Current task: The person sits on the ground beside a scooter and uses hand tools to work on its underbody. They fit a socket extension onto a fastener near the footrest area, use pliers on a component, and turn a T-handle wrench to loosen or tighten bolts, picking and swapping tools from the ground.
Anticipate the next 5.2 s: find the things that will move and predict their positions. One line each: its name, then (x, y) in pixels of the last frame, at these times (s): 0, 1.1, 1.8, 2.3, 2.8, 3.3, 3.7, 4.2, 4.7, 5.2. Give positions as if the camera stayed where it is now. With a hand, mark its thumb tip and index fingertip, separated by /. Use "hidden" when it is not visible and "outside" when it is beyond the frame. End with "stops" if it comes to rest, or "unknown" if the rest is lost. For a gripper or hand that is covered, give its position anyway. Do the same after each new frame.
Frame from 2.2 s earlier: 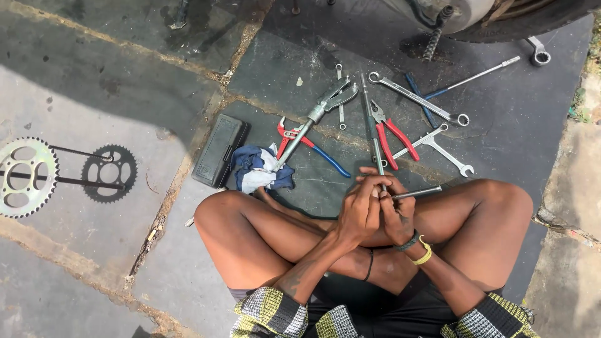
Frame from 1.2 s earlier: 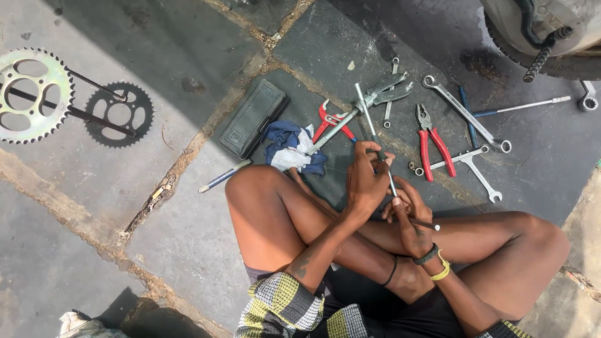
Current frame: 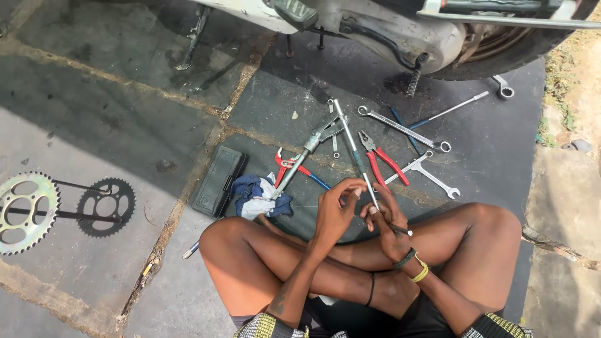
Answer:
silver T-handle socket wrench with dark grip: (358, 161) (461, 99) (456, 98) (466, 94) (461, 98) (409, 114) (355, 155) (358, 159) (380, 147) (380, 147)
blue T-handle socket wrench: (439, 115) (439, 115) (439, 115) (439, 115) (439, 115) (439, 115) (439, 115) (436, 115) (492, 143) (466, 121)
left hand: (360, 192)/(363, 177) (475, 145)/(476, 131) (474, 154)/(474, 149) (474, 153)/(474, 148) (470, 154)/(471, 150) (363, 144)/(365, 139) (321, 179)/(320, 174) (329, 182)/(311, 175) (374, 173)/(372, 160) (413, 156)/(417, 134)
right hand: (372, 207)/(373, 184) (418, 137)/(426, 122) (417, 157)/(422, 143) (421, 141)/(425, 126) (420, 138)/(420, 123) (384, 146)/(411, 119) (387, 148)/(387, 135) (386, 125)/(394, 118) (472, 131)/(473, 133) (430, 153)/(432, 147)

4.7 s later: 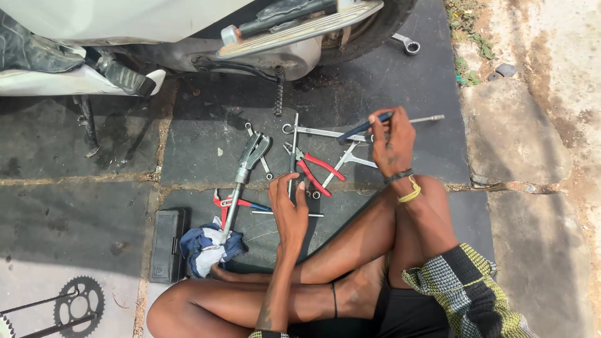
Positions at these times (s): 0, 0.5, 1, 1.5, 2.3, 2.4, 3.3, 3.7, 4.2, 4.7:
blue T-handle socket wrench: (399, 122) (357, 114) (351, 126) (332, 117) (334, 107) (335, 105) (335, 105) (337, 101) stops
left hand: (302, 188)/(296, 176) (333, 159)/(329, 136) (324, 179)/(329, 166) (340, 168)/(335, 160) (343, 158)/(341, 146) (344, 158)/(342, 147) (344, 160)/(344, 144) (346, 154)/(346, 141) (352, 149)/(349, 138) (351, 139)/(345, 139)
right hand: (377, 117)/(381, 117) (335, 158)/(335, 151) (327, 175)/(321, 167) (340, 171)/(337, 165) (351, 158)/(349, 152) (352, 157)/(349, 150) (357, 152)/(354, 147) (358, 146)/(355, 143) stops

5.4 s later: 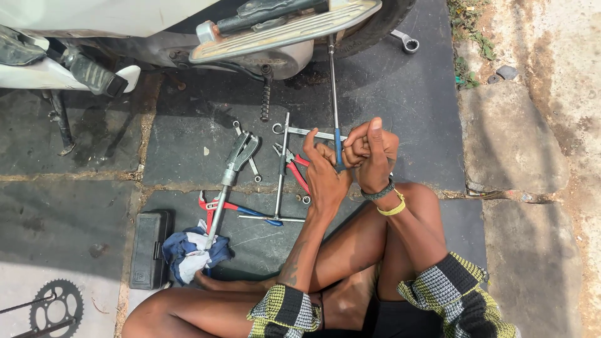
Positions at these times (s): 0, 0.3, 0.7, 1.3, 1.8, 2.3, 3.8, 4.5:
blue T-handle socket wrench: (335, 108) (339, 105) (344, 104) (349, 104) (347, 116) (325, 145) (306, 184) (326, 169)
left hand: (349, 157)/(320, 134) (352, 163)/(348, 157) (355, 158)/(350, 158) (359, 163)/(353, 163) (366, 162)/(366, 166) (346, 180)/(338, 186) (319, 222)/(317, 210) (322, 211)/(328, 203)
right hand: (382, 123)/(352, 142) (381, 118)/(360, 144) (378, 119)/(358, 143) (406, 117)/(381, 136) (410, 118)/(398, 122) (382, 122)/(369, 133) (309, 215)/(320, 181) outside

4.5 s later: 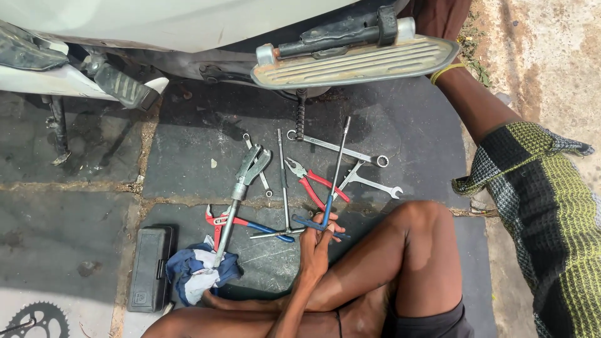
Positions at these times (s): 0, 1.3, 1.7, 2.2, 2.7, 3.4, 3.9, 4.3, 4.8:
blue T-handle socket wrench: (334, 183) (323, 175) (324, 164) (329, 164) (373, 136) (350, 144) (351, 144) (352, 143) (351, 139)
left hand: (331, 225)/(336, 217) (323, 217)/(329, 209) (332, 221)/(328, 213) (329, 227)/(327, 209) (321, 217)/(323, 210) (323, 221)/(326, 215) stops

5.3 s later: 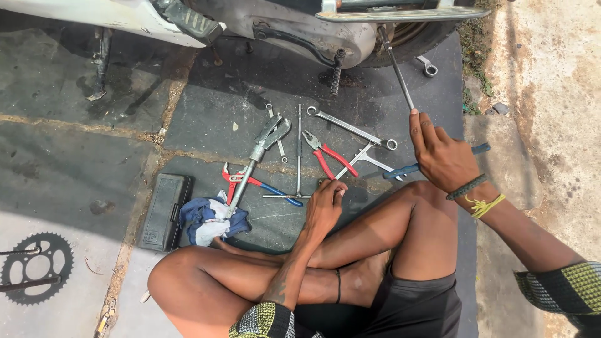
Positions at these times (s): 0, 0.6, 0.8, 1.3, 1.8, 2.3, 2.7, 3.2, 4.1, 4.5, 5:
blue T-handle socket wrench: (410, 103) (391, 99) (401, 102) (400, 101) (438, 103) (427, 92) (416, 90) (417, 89) (411, 87) (402, 88) (404, 89)
left hand: (341, 192)/(344, 187) (341, 191)/(343, 186) (341, 191)/(343, 187) (343, 193)/(344, 190) (341, 192)/(343, 185) (341, 191)/(344, 185) (338, 191)/(341, 183) (339, 190)/(340, 184) (343, 190)/(343, 184) (424, 146)/(435, 127) (453, 141)/(421, 110)
right hand: (424, 142)/(417, 108) (397, 114)/(391, 101) (412, 117)/(400, 109) (398, 143)/(409, 105) (437, 133)/(440, 115) (426, 114)/(428, 96) (420, 113)/(421, 99) (426, 107)/(422, 101) (418, 107)/(417, 97) (400, 111)/(405, 95) (391, 136)/(400, 108)

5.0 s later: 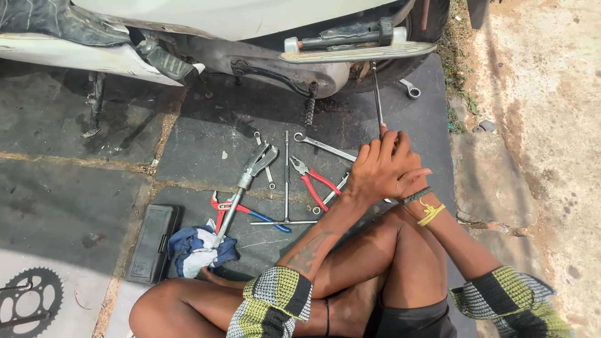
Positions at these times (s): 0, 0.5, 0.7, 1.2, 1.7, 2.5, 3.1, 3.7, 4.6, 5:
blue T-handle socket wrench: (380, 117) (368, 110) (369, 111) (372, 115) (377, 168) (364, 183) (392, 132) (386, 119) stops
left hand: (428, 167)/(397, 137) (399, 141)/(357, 151) (399, 137)/(361, 151) (395, 137)/(362, 154) (322, 181)/(329, 195) (373, 193)/(377, 198) (407, 175)/(406, 178) (395, 154)/(395, 157) (394, 157)/(394, 160) (368, 159)/(374, 159)
right hand: (373, 161)/(381, 135) (358, 177)/(373, 180) (365, 179)/(384, 181) (368, 174)/(382, 176) (396, 194)/(401, 191) (363, 220)/(373, 204) (396, 174)/(395, 171) (386, 153)/(388, 149) (386, 154)/(393, 161) (384, 155)/(391, 123)

